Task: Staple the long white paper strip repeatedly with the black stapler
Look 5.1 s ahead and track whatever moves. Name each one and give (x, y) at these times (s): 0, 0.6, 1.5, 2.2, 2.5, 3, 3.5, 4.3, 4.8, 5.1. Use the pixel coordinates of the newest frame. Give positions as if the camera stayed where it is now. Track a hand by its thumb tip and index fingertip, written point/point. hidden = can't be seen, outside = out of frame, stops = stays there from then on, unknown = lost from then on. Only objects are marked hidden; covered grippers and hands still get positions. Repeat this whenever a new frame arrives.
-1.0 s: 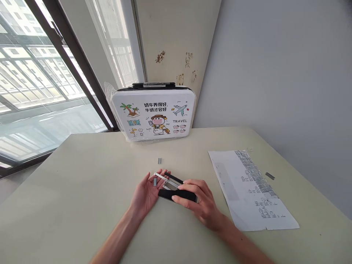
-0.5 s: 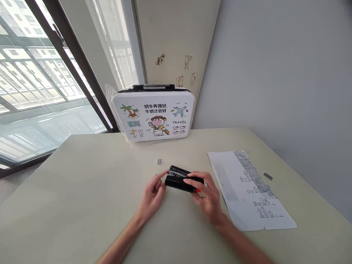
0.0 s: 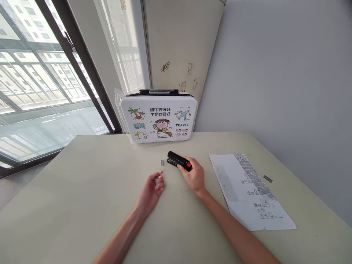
black stapler: (179, 161) (174, 157) stops
long white printed paper strip: (248, 191) (248, 191) (248, 191) (248, 191) (248, 191) (248, 191) (242, 189) (205, 219) (168, 217) (169, 219)
short silver strip of staples: (157, 181) (171, 190) (277, 186) stops
left hand: (159, 174)/(163, 173) (165, 175)/(179, 177) (166, 175)/(160, 186) (154, 178)/(142, 185) (152, 177)/(142, 184) (152, 177)/(143, 184) (152, 178)/(144, 184) (160, 183)/(151, 191) (168, 196)/(169, 185) (166, 198)/(167, 183)
right hand: (180, 164)/(182, 159) (169, 194)/(169, 187) (249, 200)/(244, 196) (210, 226)/(205, 231) (209, 226)/(205, 230) (219, 224)/(213, 227) (256, 203)/(252, 186) (211, 249)/(213, 223) unknown

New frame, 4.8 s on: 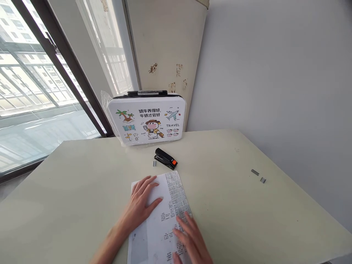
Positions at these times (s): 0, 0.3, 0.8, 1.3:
black stapler: (166, 158) (166, 158) (175, 157) (205, 186)
long white printed paper strip: (161, 219) (161, 221) (157, 222) (149, 221)
left hand: (160, 198)/(161, 187) (158, 199)/(159, 185) (156, 199)/(157, 185) (151, 193)/(154, 184)

